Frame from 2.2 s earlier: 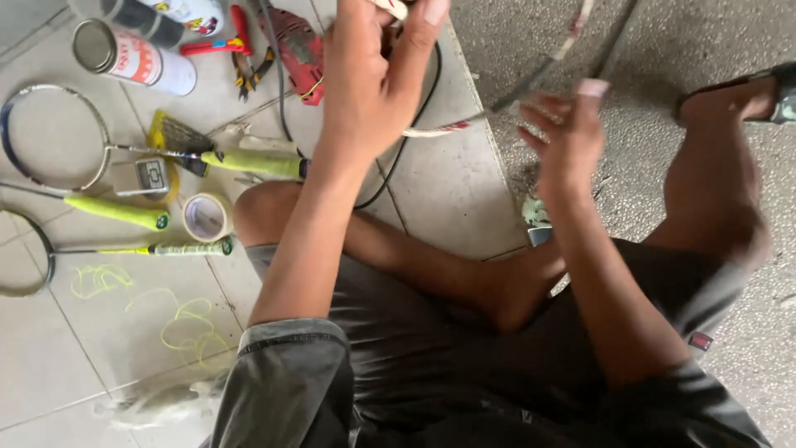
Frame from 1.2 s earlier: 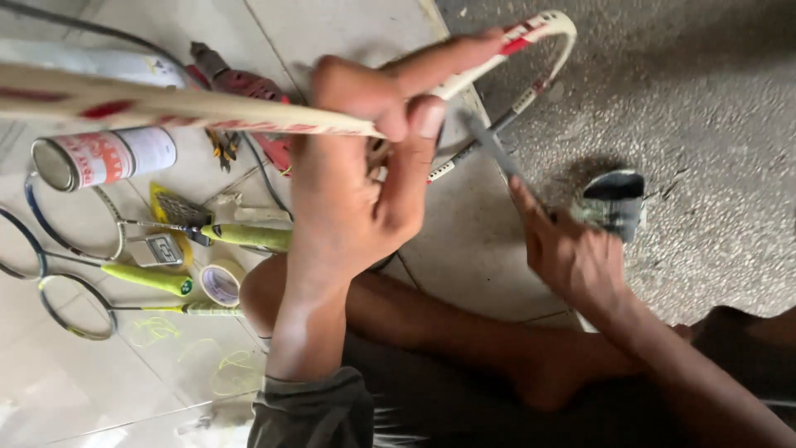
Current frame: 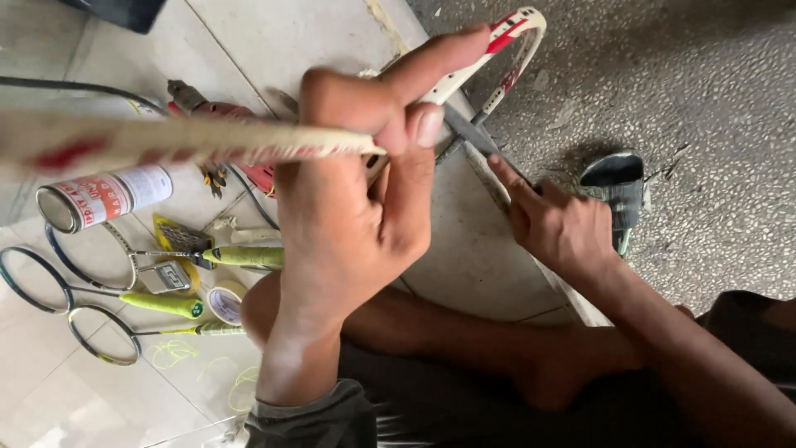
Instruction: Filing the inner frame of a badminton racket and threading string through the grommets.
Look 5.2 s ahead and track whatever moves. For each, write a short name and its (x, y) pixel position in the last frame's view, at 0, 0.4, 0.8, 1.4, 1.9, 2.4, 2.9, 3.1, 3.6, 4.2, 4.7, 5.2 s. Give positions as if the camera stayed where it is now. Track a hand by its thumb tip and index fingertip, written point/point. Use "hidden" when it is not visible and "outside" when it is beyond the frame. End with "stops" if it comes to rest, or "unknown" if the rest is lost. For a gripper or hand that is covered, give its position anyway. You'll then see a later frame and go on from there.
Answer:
white and red badminton racket: (383, 147) (355, 262) (311, 256) (278, 260) (287, 269) (316, 273) (335, 248) (340, 242) (336, 229) (343, 235) (334, 240) (346, 254)
flat metal file with dark blue handle: (494, 153) (486, 186) (481, 203) (475, 201) (477, 186) (489, 174) (495, 167) (501, 173) (503, 149) (504, 157) (497, 171) (485, 162)
left hand: (419, 108)/(384, 149) (410, 214)/(374, 251) (352, 224)/(315, 247) (319, 227)/(284, 251) (330, 230)/(308, 252) (366, 234)/(334, 259) (380, 213)/(337, 242) (381, 208)/(344, 239) (373, 195)/(344, 225) (384, 201)/(356, 230) (375, 203)/(348, 231) (390, 217)/(359, 248)
right hand: (515, 195)/(497, 158) (508, 220)/(486, 183) (516, 243)/(488, 208) (512, 236)/(479, 202) (515, 216)/(483, 183) (512, 213)/(495, 171) (529, 200)/(506, 164) (527, 215)/(513, 173) (538, 177)/(510, 144) (538, 184)/(514, 148) (530, 205)/(507, 164) (505, 200)/(496, 157)

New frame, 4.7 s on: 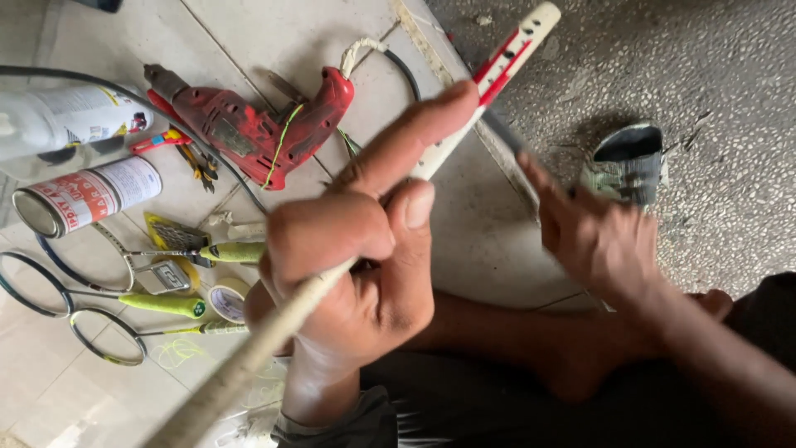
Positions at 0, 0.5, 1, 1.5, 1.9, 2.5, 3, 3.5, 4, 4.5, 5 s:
white and red badminton racket: (361, 255) (377, 273) (364, 325) (342, 324) (334, 288) (268, 202) (260, 199) (264, 221) (286, 268) (338, 314) (381, 356)
flat metal file with dark blue handle: (519, 152) (505, 143) (494, 182) (497, 143) (504, 135) (510, 120) (523, 143) (494, 150) (491, 181) (500, 158) (483, 180)
left hand: (414, 203)/(377, 241) (434, 222)/(393, 263) (415, 252)/(397, 304) (410, 267)/(367, 306) (386, 237)/(356, 270) (314, 147)/(265, 189) (311, 144)/(254, 192) (327, 182)/(274, 221) (329, 225)/(299, 259) (396, 239)/(368, 283) (425, 280)/(391, 314)
right hand: (556, 189)/(532, 143) (527, 183)/(518, 136) (530, 229)/(506, 190) (516, 183)/(503, 146) (526, 178)/(514, 139) (557, 148)/(526, 112) (556, 177)/(534, 136) (530, 179)/(503, 149) (532, 220)/(498, 183) (532, 197)/(507, 155) (524, 230)/(497, 196)

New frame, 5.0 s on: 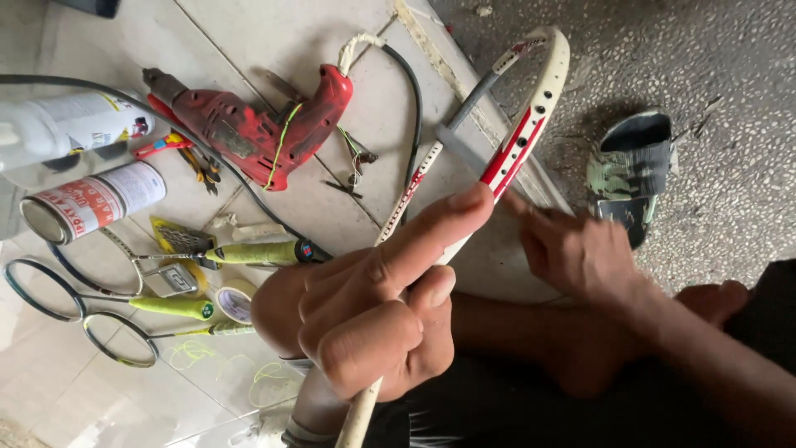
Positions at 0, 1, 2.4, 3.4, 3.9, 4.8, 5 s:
white and red badminton racket: (386, 361) (366, 325) (317, 285) (268, 230) (277, 241) (264, 270) (252, 268)
flat metal file with dark blue handle: (488, 174) (516, 146) (517, 113) (513, 143) (510, 111) (493, 149) (491, 177)
left hand: (429, 281)/(395, 317) (422, 259)/(375, 290) (372, 234)/(327, 276) (316, 181)/(270, 227) (326, 191)/(278, 237) (306, 226)/(274, 258) (296, 226)/(261, 260)
right hand: (531, 224)/(502, 191) (534, 201)/(513, 160) (554, 149)/(529, 107) (553, 181)/(528, 138) (541, 153)/(523, 108) (525, 182)/(507, 152) (535, 223)/(504, 182)

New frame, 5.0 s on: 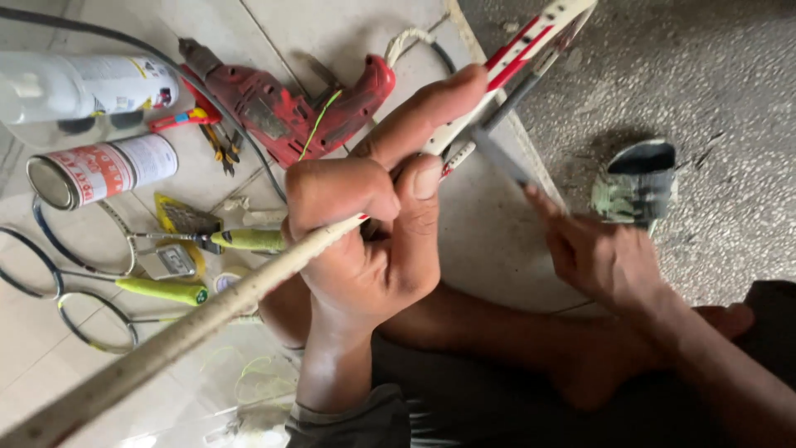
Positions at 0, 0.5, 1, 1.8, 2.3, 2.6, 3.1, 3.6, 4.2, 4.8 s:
white and red badminton racket: (368, 217) (333, 160) (242, 105) (299, 127) (323, 125) (266, 67) (314, 95) (344, 128) (330, 170) (286, 231)
flat metal file with dark blue handle: (520, 180) (533, 132) (520, 176) (529, 139) (543, 128) (544, 111) (537, 136) (525, 140) (651, 192) (682, 158)
left hand: (421, 176)/(378, 210) (383, 118)/(336, 156) (249, 67)/(222, 96) (312, 89)/(275, 110) (345, 82)/(303, 106) (283, 26)/(246, 50) (339, 58)/(295, 71) (378, 90)/(330, 119) (357, 150)/(330, 124) (305, 194)/(225, 260)
right hand: (559, 229)/(534, 186) (570, 167)/(545, 134) (567, 215)/(536, 185) (568, 168)/(543, 127) (582, 163)/(559, 121) (590, 140)/(557, 106) (585, 170)/(555, 134) (565, 177)/(542, 142) (669, 219)/(652, 193) (691, 206)/(674, 162)

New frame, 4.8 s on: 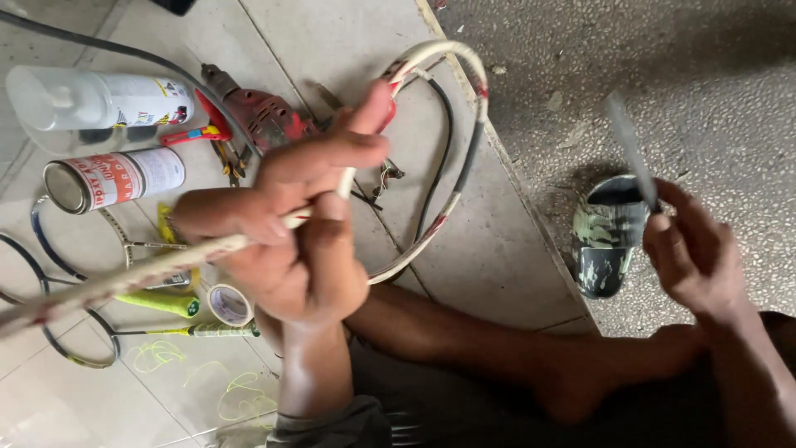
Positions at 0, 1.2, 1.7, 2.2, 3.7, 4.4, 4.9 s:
white and red badminton racket: (317, 212) (380, 182) (311, 170) (276, 137) (300, 155) outside outside
flat metal file with dark blue handle: (645, 184) (521, 204) (514, 189) (515, 202) (526, 160) (633, 302) (520, 277)
left hand: (332, 185)/(271, 229) (414, 166)/(437, 176) (331, 153)/(276, 161) (264, 132)/(223, 121) (292, 163)/(244, 142) outside outside
right hand: (654, 225)/(640, 188) (557, 236)/(533, 205) (549, 224)/(528, 190) (551, 227)/(527, 203) (563, 186)/(535, 158) (693, 363)/(679, 308) (545, 310)/(535, 285)

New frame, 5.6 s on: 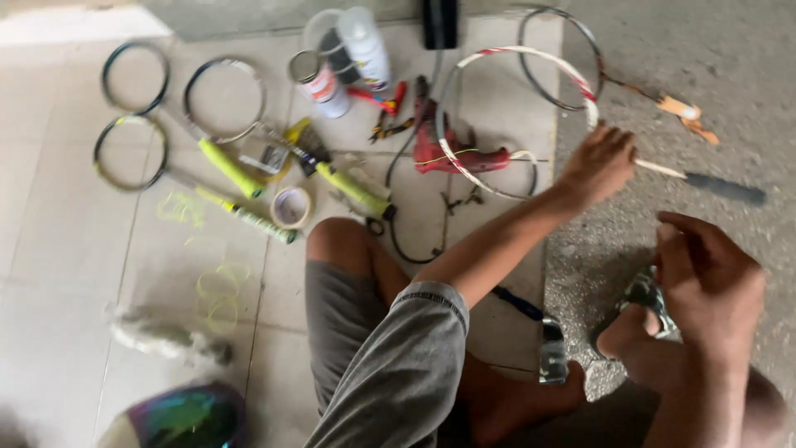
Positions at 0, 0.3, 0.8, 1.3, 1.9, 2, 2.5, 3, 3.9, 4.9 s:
white and red badminton racket: (595, 143) (594, 132) (594, 155) (607, 173) (607, 173) (607, 173) (607, 173) (607, 173) (612, 172) outside
left hand: (623, 163)/(627, 156) (632, 142)/(633, 135) (630, 166)/(629, 158) (395, 156)/(394, 155) (364, 166)/(358, 181) (370, 168)/(364, 182) (387, 171)/(379, 183) (378, 151)/(377, 167) (531, 173)/(516, 154) outside
right hand: (672, 229)/(666, 214) (693, 193)/(673, 185) (696, 169)/(675, 164) (626, 190)/(621, 194) (493, 202)/(502, 199) (487, 203)/(495, 198) (489, 201)/(497, 203) (466, 141)/(495, 136) outside outside

